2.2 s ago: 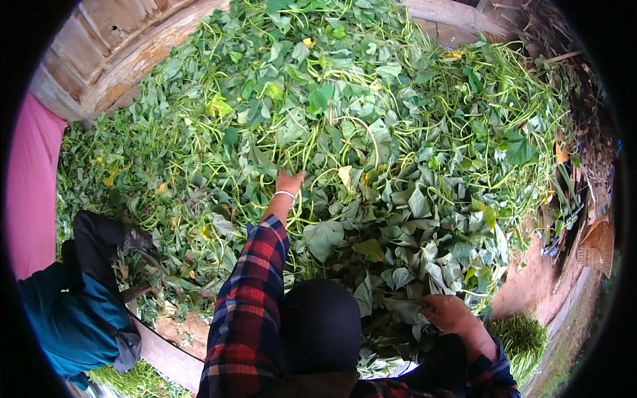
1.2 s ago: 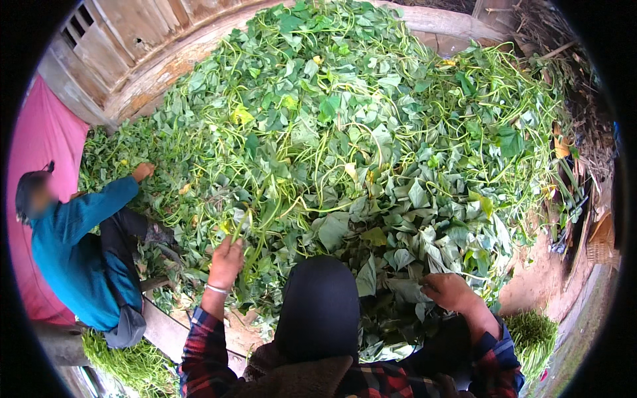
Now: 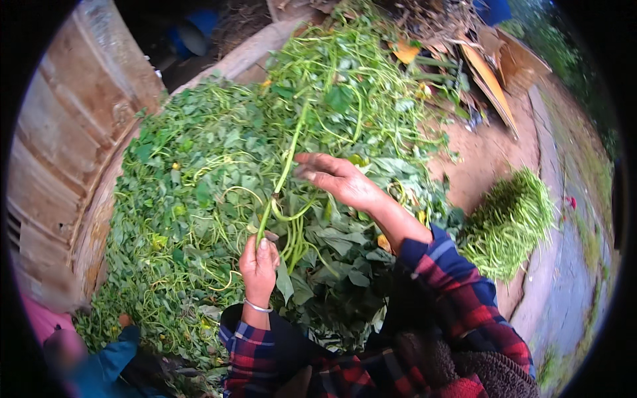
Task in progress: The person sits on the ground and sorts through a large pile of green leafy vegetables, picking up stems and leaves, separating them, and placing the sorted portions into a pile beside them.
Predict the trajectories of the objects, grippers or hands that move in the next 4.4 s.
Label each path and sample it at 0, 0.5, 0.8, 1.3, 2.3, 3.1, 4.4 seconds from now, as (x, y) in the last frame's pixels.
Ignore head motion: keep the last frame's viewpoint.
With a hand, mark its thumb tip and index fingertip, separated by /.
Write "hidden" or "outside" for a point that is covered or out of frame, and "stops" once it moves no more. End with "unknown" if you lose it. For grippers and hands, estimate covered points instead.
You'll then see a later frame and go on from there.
thick green vine stem: (283, 179) (309, 195) (331, 204) (273, 196) (283, 209) (274, 203) (249, 232)
bunch of green leaf stalks: hidden hidden (327, 185) (350, 164) (350, 164) (296, 237) (290, 246)
left hand: (263, 240)/(272, 237) (281, 240)/(279, 232) (313, 254)/(318, 251) (265, 230)/(277, 230) (275, 235)/(282, 237) (268, 224)/(272, 218) (243, 221)/(253, 221)
right hand: (309, 176)/(298, 162) (309, 192)/(296, 192) (297, 178)/(294, 183) (335, 160)/(341, 157) (329, 161)/(332, 170) (280, 238)/(283, 237) (281, 257)/(287, 252)

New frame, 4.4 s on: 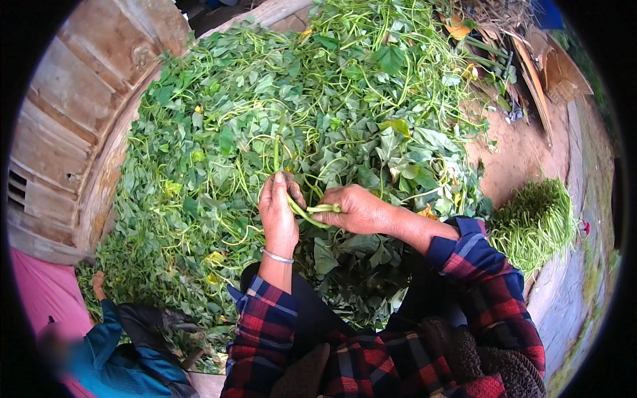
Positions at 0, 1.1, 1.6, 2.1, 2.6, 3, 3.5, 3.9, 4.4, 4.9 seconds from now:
thick green vine stem: (283, 189) (324, 174) (326, 178) (291, 182) (301, 178) (306, 182) (295, 190) (273, 187) (304, 170) (316, 174)
bunch of green leaf stalks: (328, 210) (345, 169) (351, 159) (343, 172) (334, 184) (339, 177) (418, 115) (368, 149) (330, 180) (338, 174)
left hand: (276, 175)/(288, 177) (325, 195)/(321, 181) (325, 207)/(332, 197) (291, 181)/(287, 173) (306, 181)/(300, 165) (312, 185)/(311, 169) (292, 186)/(293, 170) (262, 177)/(262, 158) (309, 186)/(308, 174) (317, 189)/(319, 184)
right hand: (317, 222)/(323, 215) (329, 173)/(319, 167) (346, 161)/(345, 148) (326, 179)/(328, 176) (320, 194)/(320, 187) (328, 186)/(330, 173) (408, 92)/(407, 89) (353, 151)/(351, 142) (314, 181)/(313, 174) (334, 177)/(328, 166)

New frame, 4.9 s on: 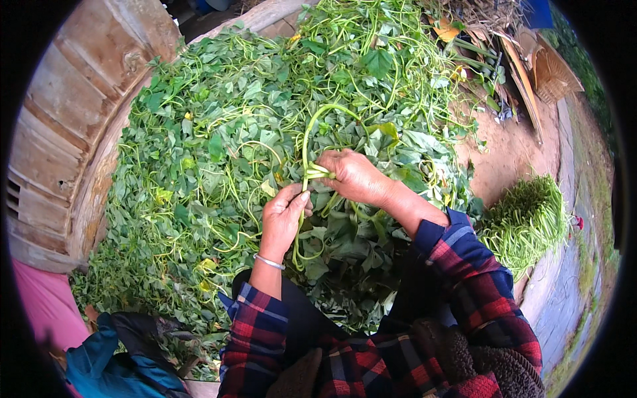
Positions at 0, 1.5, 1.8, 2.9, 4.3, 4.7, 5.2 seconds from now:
thick green vine stem: (305, 179) (159, 284) (150, 211) hidden hidden hidden hidden
long branching vine with yellow leaf: hidden hidden hidden (250, 235) (192, 281) (177, 326) (98, 336)
bunch of green leaf stalks: (326, 179) (356, 176) (339, 189) (392, 187) (376, 199) (382, 202) (386, 197)
left hand: (306, 194)/(308, 189) (163, 289)/(164, 283) (153, 220)/(153, 220) (230, 230)/(233, 228) (183, 294)/(188, 292) (151, 340)/(159, 333) unknown
right hand: (322, 182)/(316, 171) (342, 183)/(342, 176) (332, 197)/(333, 189) (375, 154)/(372, 156) (360, 176)/(360, 177) stops

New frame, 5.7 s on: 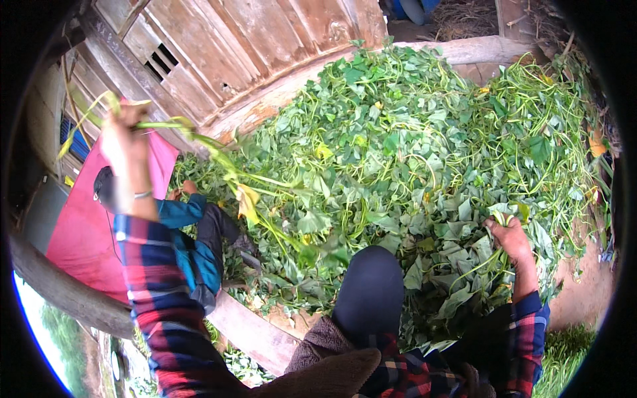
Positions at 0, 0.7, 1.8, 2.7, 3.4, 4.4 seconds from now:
long branching vine with yellow leaf: (204, 142) (447, 163) (466, 175) (477, 182) (463, 157) (484, 182)
bunch of green leaf stalks: (498, 249) (466, 238) (502, 226) (498, 221) (501, 221) (505, 221)
left hand: (111, 107)/(119, 102) (445, 82)/(460, 95) (441, 202)/(439, 194) (440, 202)/(447, 199) (424, 186)/(434, 191) (438, 203)/(444, 214)
right hand: (488, 223)/(487, 224) (454, 225)/(451, 213) (496, 196)/(498, 198) (503, 202)/(506, 192) (493, 188)/(488, 186) (500, 195)/(498, 193)

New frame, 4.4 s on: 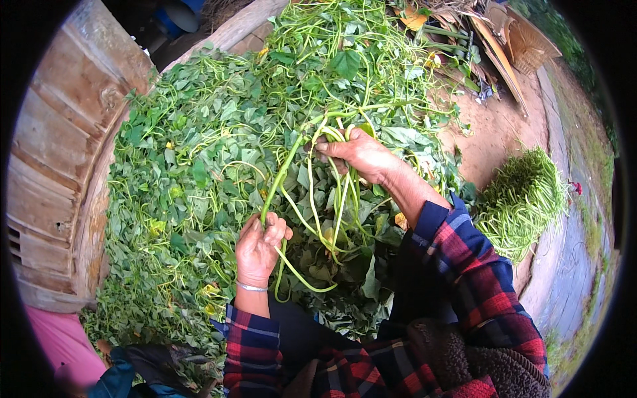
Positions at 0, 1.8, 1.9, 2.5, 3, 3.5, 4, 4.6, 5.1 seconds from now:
long branching vine with yellow leaf: (291, 154) (320, 179) (319, 180) (258, 178) (297, 176) (251, 186) (191, 209) (251, 181) (271, 189)
bunch of green leaf stalks: (347, 169) (346, 181) (345, 181) (358, 178) (327, 202) (370, 160) (430, 130) (296, 213) (322, 204)
left hand: (254, 220)/(270, 225) (301, 224)/(312, 233) (302, 223)/(314, 233) (254, 206)/(266, 208) (281, 209)/(292, 215) (240, 207)/(250, 207) (186, 211)/(193, 207) (250, 191)/(260, 185) (271, 196)/(278, 185)
right hand: (320, 150)/(318, 149) (319, 146)/(325, 150) (322, 147)/(328, 151) (319, 167)/(321, 165) (302, 194)/(297, 190) (343, 134)/(337, 138) (446, 86)/(441, 91) (288, 209)/(284, 198) (287, 205)/(287, 199)

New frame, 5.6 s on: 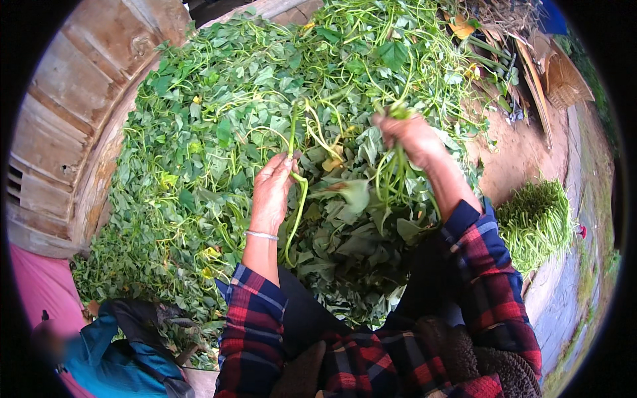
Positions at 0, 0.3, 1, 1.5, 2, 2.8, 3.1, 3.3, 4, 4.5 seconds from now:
long branching vine with yellow leaf: (292, 151) (298, 152) (330, 157) (306, 163) (306, 161) (278, 159) (280, 155) (281, 161) (313, 165) (321, 176)
bunch of green leaf stalks: (396, 149) (340, 202) (359, 179) (401, 146) (338, 200) (404, 145) (341, 189) (332, 202) (345, 186) (358, 176)
left hand: (290, 160)/(296, 152) (294, 158)/(298, 147) (318, 174)/(322, 173) (301, 168)/(309, 167) (301, 160)/(302, 151) (279, 156)/(286, 148) (275, 154)/(284, 143) (276, 155)/(284, 143) (312, 169)/(313, 159) (321, 177)/(325, 174)
right hand: (369, 121)/(372, 125) (306, 199)/(311, 189) (334, 164)/(335, 169) (376, 115)/(376, 117) (308, 187)/(309, 181) (383, 108)/(385, 111) (311, 180)/(309, 178) (305, 194)/(298, 191) (318, 164)/(317, 169) (325, 162)/(327, 160)

